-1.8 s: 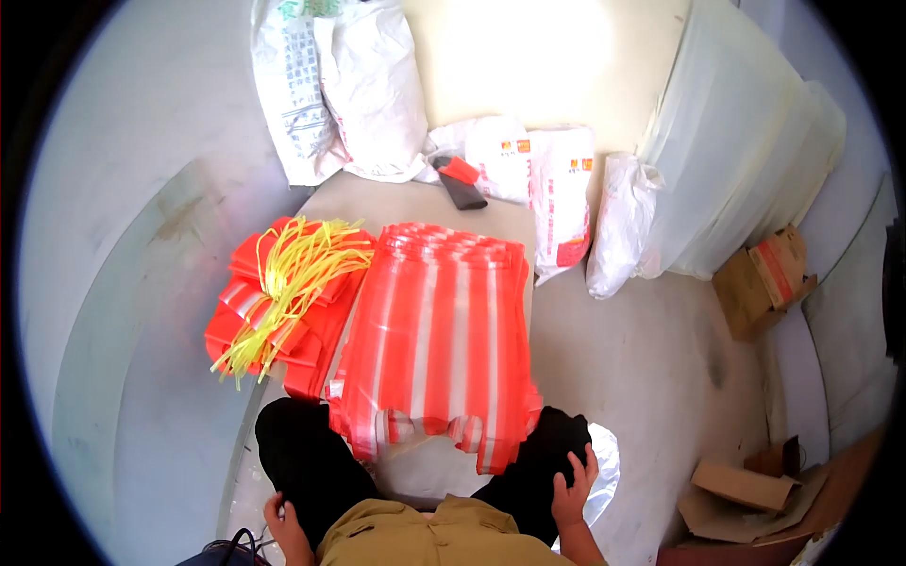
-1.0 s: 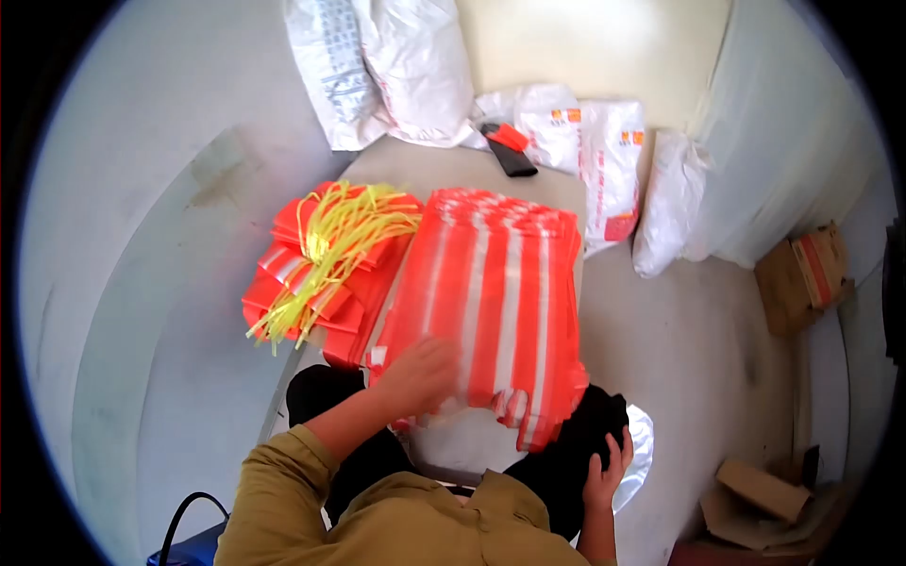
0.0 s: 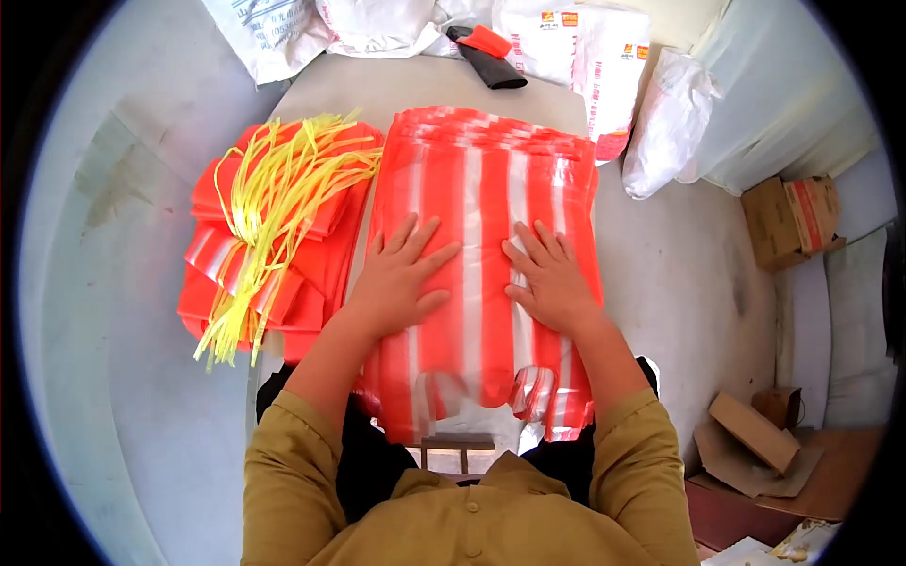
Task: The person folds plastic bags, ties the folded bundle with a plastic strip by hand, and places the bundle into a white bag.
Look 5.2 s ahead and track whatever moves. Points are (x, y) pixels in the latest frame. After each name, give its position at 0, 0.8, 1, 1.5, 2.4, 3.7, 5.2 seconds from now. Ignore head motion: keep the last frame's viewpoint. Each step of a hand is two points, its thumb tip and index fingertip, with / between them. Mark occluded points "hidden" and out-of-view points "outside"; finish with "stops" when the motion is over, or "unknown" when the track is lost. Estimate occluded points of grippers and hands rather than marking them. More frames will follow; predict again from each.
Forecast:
left hand: (443, 296)/(455, 245) (427, 279)/(429, 228) (420, 272)/(415, 223) (428, 301)/(435, 290) (382, 329)/(376, 295) (438, 351)/(452, 331) (475, 369)/(479, 349)
right hand: (511, 287)/(507, 241) (505, 381)/(491, 345) (495, 392)/(479, 376) (516, 321)/(505, 319) (522, 323)/(508, 317) (493, 396)/(487, 389) (493, 361)/(492, 353)

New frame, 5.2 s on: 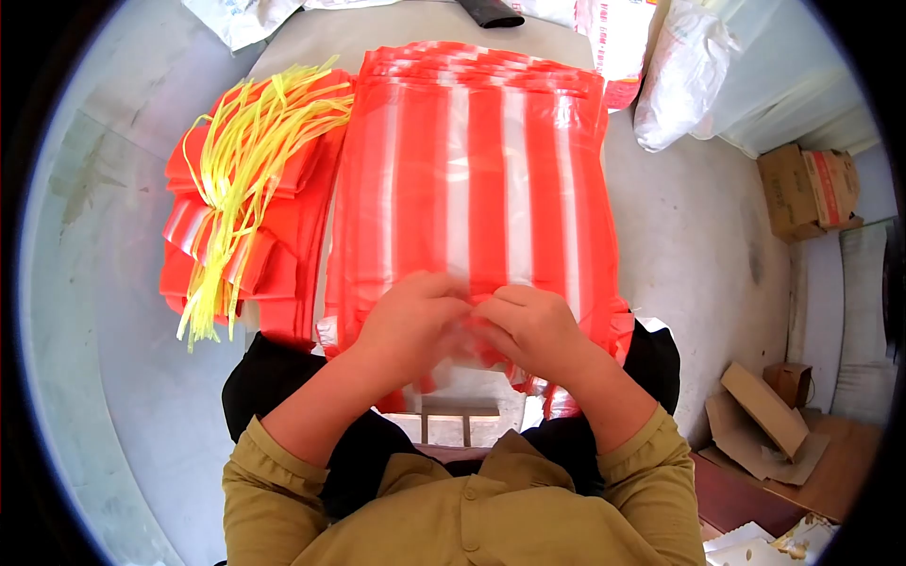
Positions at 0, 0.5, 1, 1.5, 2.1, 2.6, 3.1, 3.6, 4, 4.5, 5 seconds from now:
red and white striped plastic bags: (474, 219) (483, 229) (485, 235) (484, 238) (480, 244) (474, 242) (461, 219) (466, 214) (475, 213) stops
left hand: (461, 336)/(465, 313) (455, 307)/(456, 298) (454, 298)/(446, 300) (454, 294)/(445, 297) (456, 300)/(445, 301) (456, 333)/(460, 325) (449, 342)/(459, 332) (450, 344)/(460, 332) (451, 342)/(463, 328) (450, 353)/(464, 337) (458, 373)/(475, 355)
right hand: (482, 327)/(480, 317) (606, 250)/(600, 239) (629, 272)/(618, 252) (613, 312)/(610, 279) (580, 388)/(594, 331) (592, 396)/(578, 378) (557, 333)/(521, 299) (558, 317)/(520, 293) (558, 310)/(523, 292) (535, 302)/(522, 288) (498, 303)/(480, 288)

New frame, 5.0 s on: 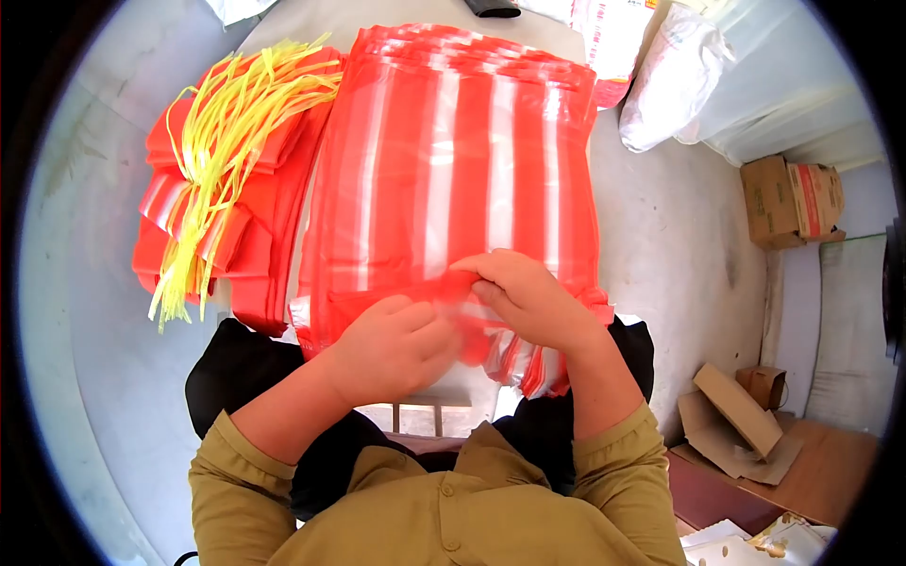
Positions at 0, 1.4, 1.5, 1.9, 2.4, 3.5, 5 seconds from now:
left hand: (435, 358)/(453, 340) (436, 313)/(444, 285) (433, 319)/(448, 285) (412, 311)/(442, 278) (376, 306)/(396, 280) (371, 210)/(356, 224) (344, 268)/(340, 232)
right hand: (479, 287)/(460, 271) (484, 327)/(465, 301) (485, 325)/(466, 299) (495, 307)/(474, 285) (500, 291)/(479, 273) (545, 245)/(547, 199) (550, 276)/(552, 231)

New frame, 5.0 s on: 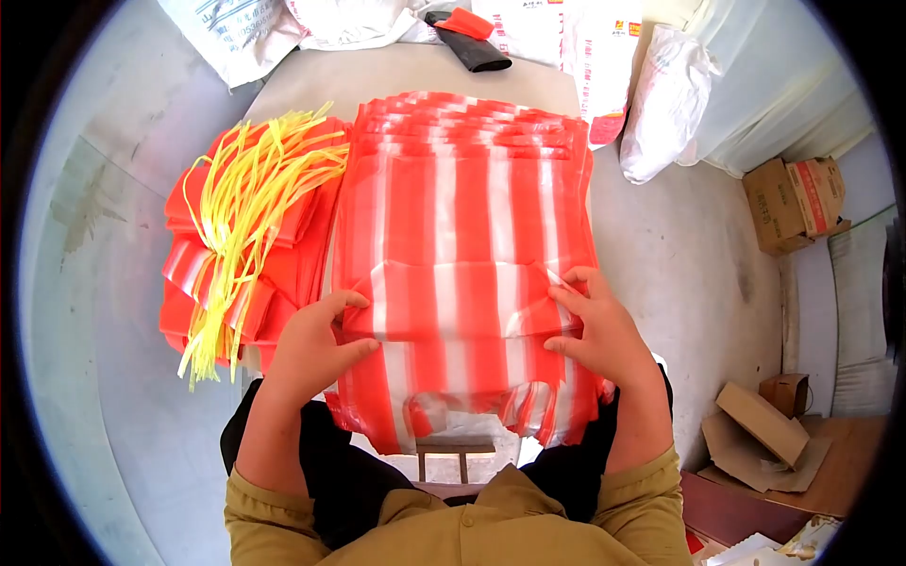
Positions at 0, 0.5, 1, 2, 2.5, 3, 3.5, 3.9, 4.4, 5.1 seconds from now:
red and white striped plastic bags: (460, 258) (466, 257) (466, 279) (462, 280) (460, 276) (463, 271) (462, 263) (460, 262) (475, 258) (501, 298)
left hand: (367, 342)/(361, 309) (347, 332)/(360, 306) (345, 320)/(354, 315) (367, 292)/(340, 245) (435, 342)/(446, 286) (403, 321)/(426, 272) (379, 293)/(385, 253) (431, 311)/(440, 254) (407, 309)/(425, 260) (476, 361)/(488, 278)
right hand: (557, 335)/(555, 293) (584, 311)/(566, 284) (591, 314)/(585, 311) (568, 247)/(572, 243) (502, 322)/(486, 281) (537, 293)/(515, 264) (545, 265)/(550, 227) (511, 282)/(495, 251) (554, 253)/(568, 209) (499, 281)/(555, 214)

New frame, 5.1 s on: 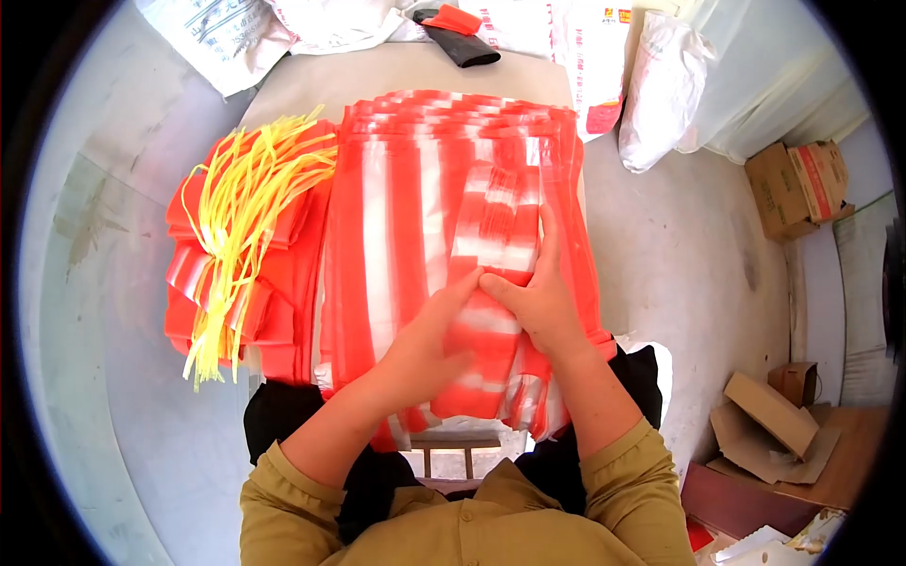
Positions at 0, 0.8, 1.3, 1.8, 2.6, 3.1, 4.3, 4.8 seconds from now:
red and white striped plastic bags: (488, 290) (484, 294) (482, 294) (500, 303) (457, 290) (456, 286) (481, 289) (502, 287)
yellow plastic strip: hidden hidden hidden (334, 219) (400, 234) (506, 286) (477, 281) (497, 259)
left hand: (465, 354)/(474, 271) (474, 349)/(464, 265) (291, 271)/(272, 248) (320, 246)/(357, 241) (429, 269)/(433, 251) (436, 277)/(419, 233) (455, 285)/(447, 247) (490, 354)/(480, 272)
right hand: (485, 273)/(541, 203) (485, 281)/(537, 209) (492, 275)/(542, 209) (507, 266)/(540, 217) (500, 278)/(508, 241) (544, 297)/(547, 289) (589, 287)/(576, 296) (531, 285)/(516, 257)

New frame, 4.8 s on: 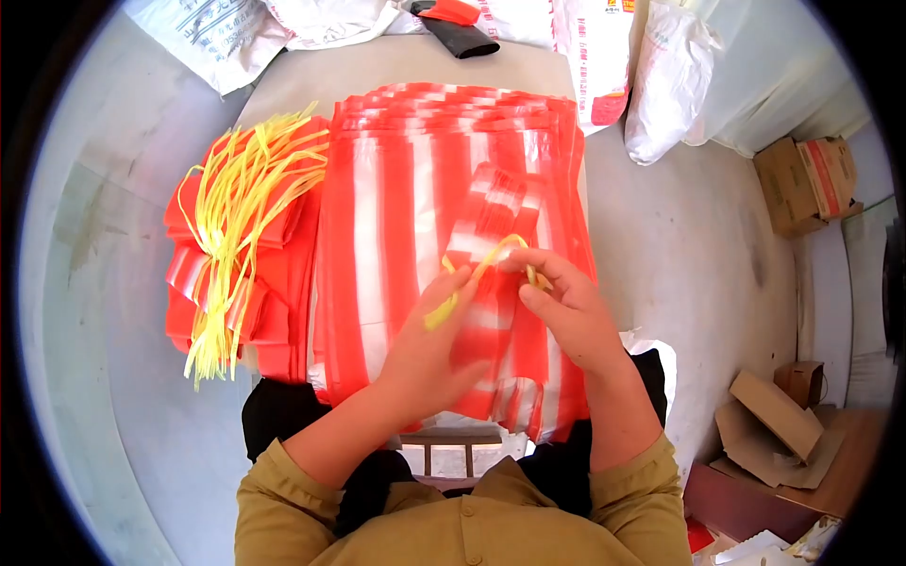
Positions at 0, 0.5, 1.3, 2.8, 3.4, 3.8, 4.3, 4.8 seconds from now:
red and white striped plastic bags: (491, 290) (496, 278) (510, 276) stops
yellow plastic strip: (488, 259) (547, 246) (551, 278) (489, 268) (499, 274) (497, 271) (492, 273) (487, 264)
left hand: (482, 358)/(470, 273) (490, 330)/(483, 268) (492, 315)/(486, 252) (494, 301)/(504, 283) (473, 280)/(492, 261) (459, 274)/(463, 262) (468, 277)/(458, 275) (485, 289)/(492, 279)
right hand: (524, 287)/(509, 257) (600, 241)/(588, 213) (577, 265)/(568, 235) (519, 288)/(506, 270) (513, 287)/(512, 266) (539, 278)/(545, 270) (533, 271)/(524, 279) (496, 285)/(496, 275)

